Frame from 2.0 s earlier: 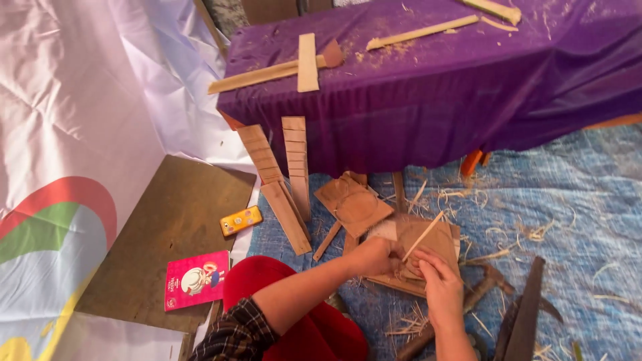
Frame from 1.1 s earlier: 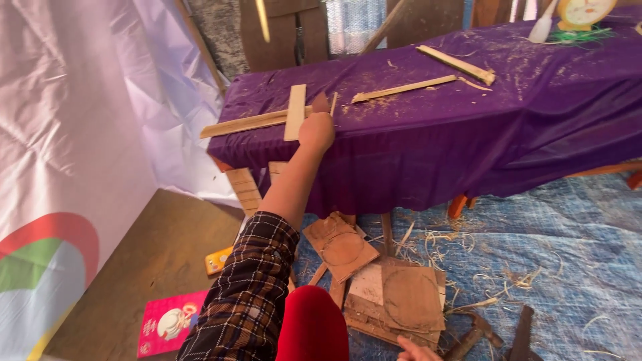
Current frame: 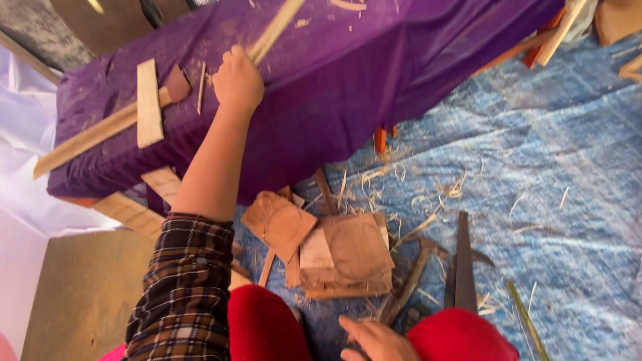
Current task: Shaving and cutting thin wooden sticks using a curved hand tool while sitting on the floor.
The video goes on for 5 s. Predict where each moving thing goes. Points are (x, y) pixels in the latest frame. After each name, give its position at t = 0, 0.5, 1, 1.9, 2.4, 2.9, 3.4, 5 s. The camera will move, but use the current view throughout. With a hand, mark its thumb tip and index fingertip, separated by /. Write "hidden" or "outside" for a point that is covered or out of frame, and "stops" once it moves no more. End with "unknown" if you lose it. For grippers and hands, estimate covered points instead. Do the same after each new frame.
pale flat bamboo strip: (271, 35) (305, 170) (335, 221) (333, 218) (333, 219) (300, 34) hidden hidden
hand saw: (464, 269) (464, 269) (464, 281) (467, 281) (467, 281) (467, 281) (463, 251) (511, 292)
curved sickle with wooden handle: (450, 281) (450, 281) (450, 281) (450, 281) (450, 281) (450, 281) (450, 281) (450, 258)
long green bamboo strip: (527, 321) (527, 321) (527, 321) (526, 321) (501, 306) (455, 281) (357, 227) (267, 222)
left hand: (248, 67)/(242, 61) (349, 183)/(355, 180) (347, 226)/(353, 223) (344, 218)/(352, 217) (343, 227)/(345, 216) (317, 73)/(286, 31) (396, 220)/(399, 216) (347, 223)/(338, 226)
right hand: (347, 354)/(344, 321) (460, 318)/(464, 289) (450, 333)/(481, 323) (521, 343)/(552, 349) (516, 297)/(536, 291) unknown

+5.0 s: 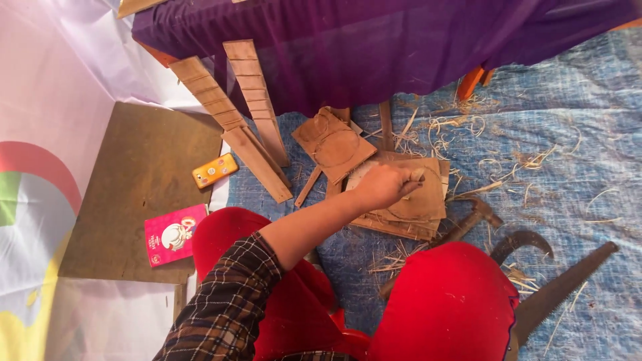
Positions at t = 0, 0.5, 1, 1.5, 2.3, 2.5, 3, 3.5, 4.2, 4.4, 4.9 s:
curved sickle with wooden handle: (508, 247) (633, 217) (533, 212) (419, 206) (419, 206) (415, 208) (425, 209) (436, 205) (432, 200) (431, 207) (431, 222)
long green bamboo strip: (415, 178) (429, 189) (430, 192) (420, 203) (420, 206) (418, 207) (424, 209) (434, 204) (430, 198) (433, 204) (438, 218)
left hand: (421, 187)/(407, 187) (426, 196)/(415, 195) (430, 197)/(417, 199) (414, 208)/(415, 199) (414, 210)/(411, 202) (413, 210)/(410, 202) (419, 209)/(414, 202) (425, 207)/(428, 192) (411, 218)/(413, 190) (418, 233)/(415, 188) (388, 221)/(385, 182)
right hand: (503, 291)/(513, 296) (572, 257)/(567, 258) outside (428, 239)/(425, 238) (423, 247)/(432, 224) (421, 246)/(433, 210) (427, 249)/(425, 237) (437, 251)/(434, 250) (438, 239)/(441, 224) (435, 240)/(436, 221) (433, 241)/(433, 244)

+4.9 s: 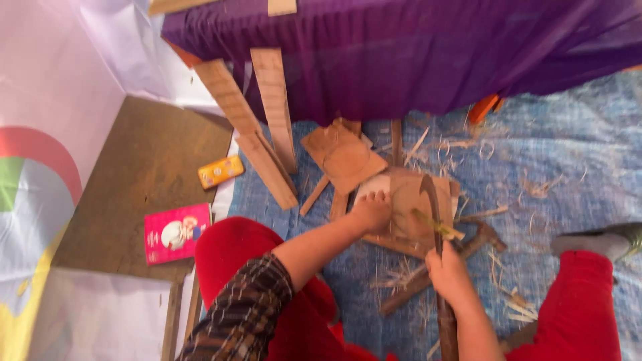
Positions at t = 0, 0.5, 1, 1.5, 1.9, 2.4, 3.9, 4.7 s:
curved sickle with wooden handle: (437, 229) (461, 218) (465, 216) (474, 218) (444, 224) (432, 227) (506, 225) (512, 230)
long green bamboo strip: (437, 226) (458, 216) (465, 212) (485, 212) (496, 213) (473, 212) (425, 163) (427, 201)
thin bamboo sliver: hidden hidden hidden hidden hidden hidden (425, 190) (403, 196)
left hand: (386, 225)/(386, 186) (405, 208)/(390, 204) (409, 215)/(396, 212) (416, 232)/(411, 226) (417, 228)/(414, 225) (413, 240)/(398, 232) (382, 208)/(385, 205) (369, 206)/(376, 204)
right hand: (432, 247)/(432, 251) (447, 241)/(434, 240) (450, 239)/(435, 240) (455, 243)/(441, 241) (430, 247)/(418, 249) (424, 244)/(416, 252) (488, 252)/(486, 216) (530, 238)/(496, 221)

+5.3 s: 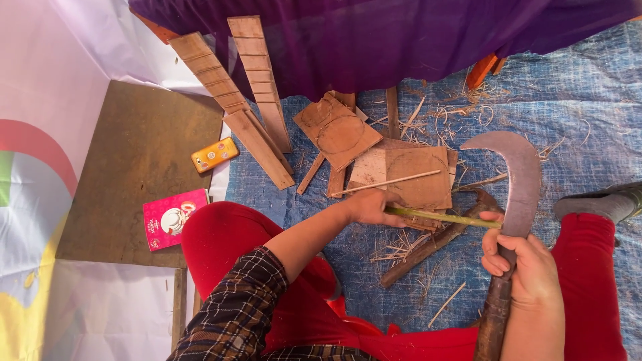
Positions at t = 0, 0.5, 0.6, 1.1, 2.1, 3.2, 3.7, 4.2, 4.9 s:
curved sickle with wooden handle: (521, 206) (502, 205) (497, 203) (453, 199) (437, 193) (451, 194) (447, 195) (443, 196) (458, 199)
long green bamboo strip: (439, 217) (446, 211) (445, 209) (434, 199) (424, 197) (437, 202) (434, 201) (432, 202) (441, 203)
left hand: (403, 224)/(401, 207) (417, 219)/(421, 214) (418, 216)/(423, 209) (419, 209)/(418, 201) (412, 204)/(412, 197) (421, 203)/(420, 199) (420, 208)/(419, 203) (418, 211)/(421, 197) (425, 203)/(430, 197)
right hand: (501, 241)/(485, 214) (485, 243)/(475, 199) (479, 243)/(472, 196) (439, 234)/(434, 234) (429, 235)/(422, 226) (439, 241)/(431, 237) (437, 238)/(431, 236) (436, 237)/(428, 228) (445, 244)/(437, 249)

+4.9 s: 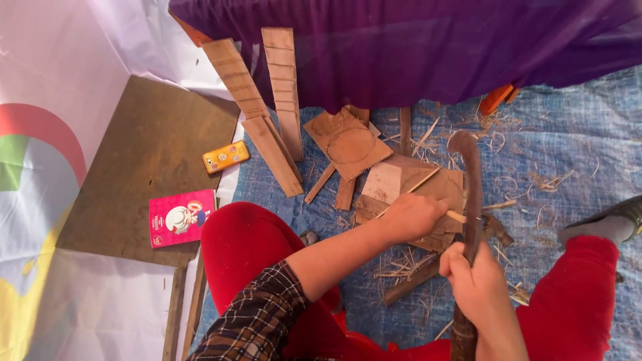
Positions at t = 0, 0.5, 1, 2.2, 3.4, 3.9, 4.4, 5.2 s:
curved sickle with wooden handle: (473, 213) (462, 206) (457, 214) (472, 211) (459, 208) (452, 207) (442, 211) (453, 211)
long green bamboo strip: (452, 215) (446, 210) (442, 219) (483, 204) (503, 197) (507, 192) (497, 196) (503, 200)
left hand: (437, 214)/(442, 208) (435, 223)/(434, 211) (429, 232)/(432, 194) (440, 219)/(432, 216) (424, 218)/(419, 214) (428, 220)/(420, 218) (417, 220)/(410, 223) (426, 224)/(417, 212)
right hand: (458, 256)/(449, 261) (449, 239)/(442, 233) (445, 242)/(441, 248) (457, 236)/(447, 231) (445, 228)/(443, 245) (436, 228)/(435, 253) (432, 228)/(432, 244) (438, 225)/(436, 253)

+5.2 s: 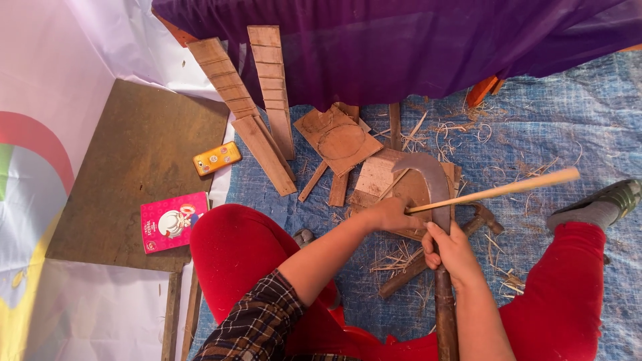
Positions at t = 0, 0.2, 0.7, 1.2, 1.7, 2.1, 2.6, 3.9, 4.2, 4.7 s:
curved sickle with wooden handle: (440, 206) (422, 225) (420, 222) (417, 225) (412, 222) (418, 220) (416, 228) (386, 227) (378, 230) (386, 229)
long green bamboo strip: (488, 193) (449, 190) (440, 194) (436, 197) (419, 193) (424, 195) (427, 186) (412, 180) (410, 178) (370, 172)
left hand: (416, 220)/(407, 209) (442, 215)/(422, 190) (427, 207)/(421, 199) (423, 211)/(417, 191) (424, 173)/(416, 169) (421, 201)/(411, 192) (438, 196)/(421, 173) (398, 178)/(396, 195) (395, 174)/(394, 194) (342, 128)/(359, 157)
right hand: (427, 220)/(426, 247) (415, 232)/(412, 242) (411, 234)/(413, 247) (411, 237)/(409, 245) (408, 239)/(407, 251) (414, 235)/(423, 222) (412, 235)/(419, 238) (383, 250)/(375, 249) (378, 253)/(371, 252) (377, 247)/(382, 247)

